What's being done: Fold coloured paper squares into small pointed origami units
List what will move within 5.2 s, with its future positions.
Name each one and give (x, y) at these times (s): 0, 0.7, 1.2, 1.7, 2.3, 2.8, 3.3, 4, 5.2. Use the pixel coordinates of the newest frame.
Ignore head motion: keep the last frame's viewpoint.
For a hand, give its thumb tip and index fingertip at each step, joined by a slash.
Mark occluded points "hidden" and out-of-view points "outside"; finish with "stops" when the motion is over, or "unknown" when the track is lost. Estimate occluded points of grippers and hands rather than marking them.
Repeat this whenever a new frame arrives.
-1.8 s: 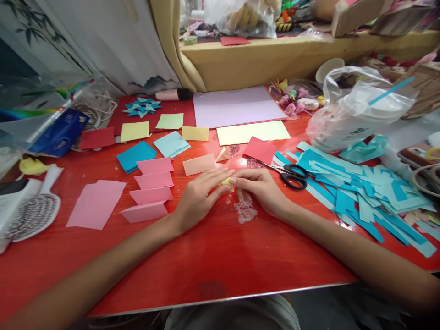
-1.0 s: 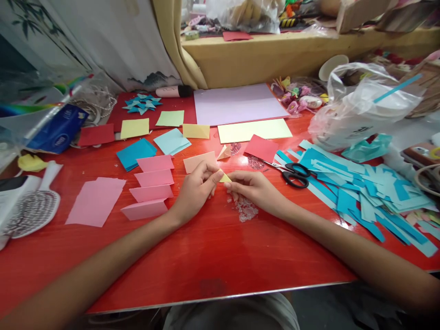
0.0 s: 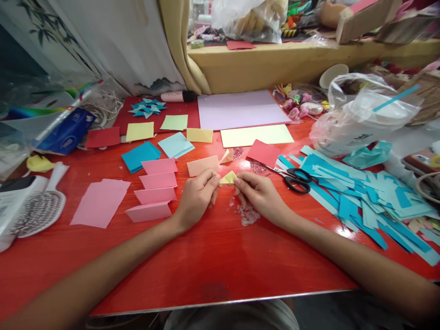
small folded yellow origami unit: (229, 178) (226, 193) (238, 173) hidden hidden hidden hidden (239, 170) hidden
yellow paper square with centre crease: (199, 136) (199, 136) (199, 136) (202, 126) (229, 183) (229, 180) (228, 186) (236, 196) (238, 193)
left hand: (220, 174)/(219, 189) (229, 184)/(224, 197) (221, 167)/(220, 174) (202, 126)/(203, 132) (236, 187)/(235, 178) (229, 181)/(232, 171) (216, 176)/(223, 169) (225, 200)/(234, 195) (220, 188)/(228, 184)
right hand: (235, 179)/(240, 194) (231, 193)/(240, 205) (250, 159)/(254, 180) (238, 169)/(231, 178) (239, 176)/(223, 169) (238, 186)/(235, 157) (236, 180)/(233, 191) (236, 178)/(231, 187) (239, 174)/(232, 183)

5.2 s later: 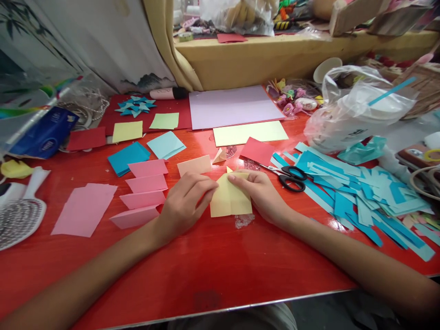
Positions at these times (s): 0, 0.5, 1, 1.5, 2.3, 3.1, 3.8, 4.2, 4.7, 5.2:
yellow paper square with centre crease: (230, 195) (229, 196) (231, 196) (231, 195) (229, 193) (225, 203) (227, 188) (224, 196) (228, 189) (223, 194)
left hand: (211, 191)/(218, 187) (213, 197)/(228, 190) (218, 200)/(233, 193) (218, 200)/(231, 192) (217, 197)/(230, 191) (217, 190)/(222, 181) (215, 187)/(216, 175) (216, 183)/(212, 196) (217, 185)/(212, 195) (215, 183)/(214, 189)
right hand: (230, 176)/(224, 184) (230, 176)/(227, 187) (232, 175)/(231, 189) (232, 174)/(227, 186) (229, 187)/(221, 165) (223, 197)/(214, 167) (225, 185)/(223, 158) (223, 192)/(217, 162) (228, 183)/(224, 158) (223, 191)/(217, 167)

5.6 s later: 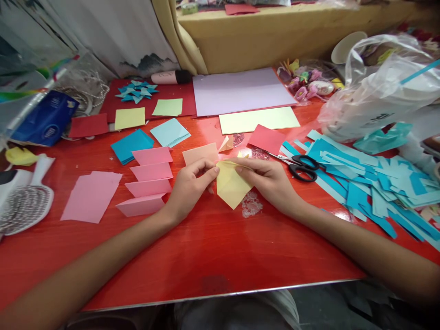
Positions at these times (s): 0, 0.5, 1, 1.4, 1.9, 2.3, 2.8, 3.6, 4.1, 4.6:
yellow paper square with centre crease: (233, 183) (234, 185) (236, 189) (226, 159) (231, 159) (237, 157) (229, 162) stops
left hand: (220, 168)/(219, 178) (219, 166)/(217, 181) (223, 170)/(219, 184) (204, 155)/(206, 165) (211, 160)/(207, 166) (227, 175)/(218, 183) (224, 172)/(220, 178) (225, 173)/(218, 180) (226, 176)/(218, 176) (229, 176)/(218, 178)
right hand: (239, 169)/(225, 163) (243, 171)/(227, 171) (241, 172)/(230, 178) (241, 160)/(230, 145) (231, 175)/(220, 176) (237, 169)/(231, 176) (233, 170)/(227, 177) (231, 171)/(232, 180) (233, 169)/(238, 183) (232, 169)/(234, 182)

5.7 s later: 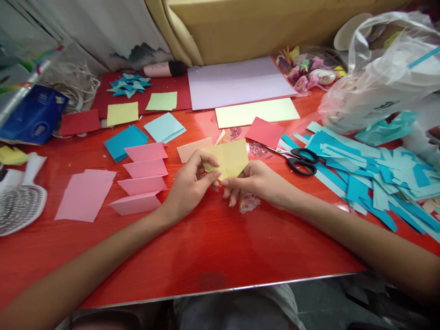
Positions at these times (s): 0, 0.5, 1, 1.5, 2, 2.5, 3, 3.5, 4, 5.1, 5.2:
yellow paper square with centre crease: (225, 159) (222, 156) (218, 159) (218, 172) (226, 180) (227, 181) (226, 179) (231, 182) stops
left hand: (222, 172)/(215, 169) (222, 171)/(210, 166) (219, 168)/(205, 148) (208, 160)/(204, 160) (215, 174)/(218, 175) (215, 172)/(217, 166) (211, 170)/(213, 172) (222, 186)/(230, 185) (222, 184)/(230, 182) stops
right hand: (219, 185)/(224, 193) (222, 175)/(224, 184) (219, 182)/(227, 186) (227, 164)/(227, 175) (231, 162)/(223, 171) (231, 163)/(225, 171) (231, 163)/(228, 172) (229, 164)/(225, 171) (231, 161)/(225, 167) (229, 164)/(226, 169) (229, 164)/(226, 170)

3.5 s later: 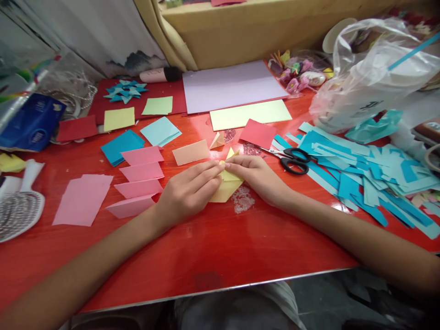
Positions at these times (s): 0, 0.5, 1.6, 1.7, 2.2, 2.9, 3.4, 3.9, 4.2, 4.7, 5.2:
yellow paper square with centre crease: (224, 182) (225, 182) (224, 182) (224, 182) (222, 187) (221, 196) (216, 178) (213, 157) (215, 165) (219, 172) (222, 175)
left hand: (216, 187)/(224, 186) (216, 185)/(223, 182) (215, 181)/(222, 180) (216, 182)/(222, 180) (217, 179)/(219, 165) (218, 176)/(214, 180) (204, 166)/(203, 155) (209, 163)/(206, 149) (210, 165)/(215, 154) (210, 165)/(216, 164) (208, 166)/(214, 165)
right hand: (222, 165)/(218, 172) (224, 162)/(218, 169) (222, 165)/(220, 171) (222, 166)/(220, 171) (221, 171)/(219, 181) (216, 179)/(224, 188) (221, 168)/(227, 175) (220, 166)/(223, 172) (219, 167)/(220, 175) (224, 161)/(220, 164) (230, 161)/(221, 158)

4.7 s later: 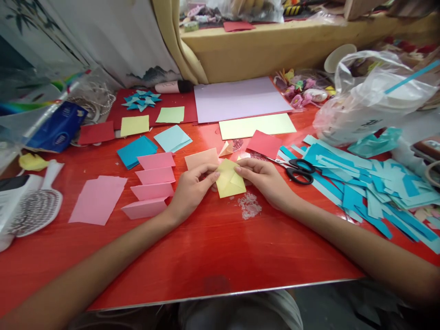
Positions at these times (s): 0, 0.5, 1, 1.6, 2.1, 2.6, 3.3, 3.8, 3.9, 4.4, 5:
yellow paper square with centre crease: (230, 179) (233, 182) (234, 184) (229, 188) (230, 191) (230, 192) (233, 195) (232, 193) (232, 193) (236, 176) (229, 172)
left hand: (221, 172)/(226, 171) (220, 172)/(225, 172) (222, 176)/(225, 178) (223, 175)/(223, 175) (227, 177)/(225, 180) (227, 179)/(223, 182) (231, 181)/(226, 183) (228, 178)/(222, 184) (228, 178)/(223, 185) (232, 182)/(227, 182) (226, 176)/(222, 166)
right hand: (235, 168)/(230, 172) (240, 169)/(232, 166) (237, 167)/(232, 169) (232, 174)/(229, 174) (231, 175)/(229, 181) (230, 177)/(228, 184) (230, 179)/(230, 185) (227, 184)/(232, 192) (227, 184)/(232, 192) (235, 167)/(236, 177) (230, 174)/(225, 175)

